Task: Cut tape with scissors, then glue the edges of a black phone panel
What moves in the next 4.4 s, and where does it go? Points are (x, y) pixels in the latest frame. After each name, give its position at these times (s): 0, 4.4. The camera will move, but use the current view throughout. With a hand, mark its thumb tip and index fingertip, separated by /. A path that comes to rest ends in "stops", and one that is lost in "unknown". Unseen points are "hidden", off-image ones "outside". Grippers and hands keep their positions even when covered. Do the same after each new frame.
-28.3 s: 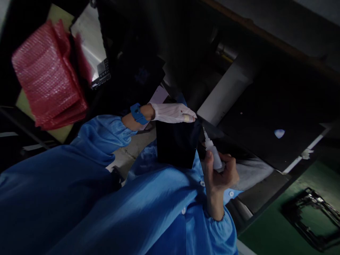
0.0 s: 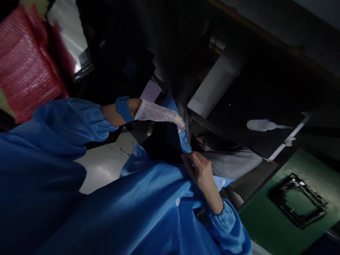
right hand: (184, 155)/(183, 162) (184, 166)/(183, 170)

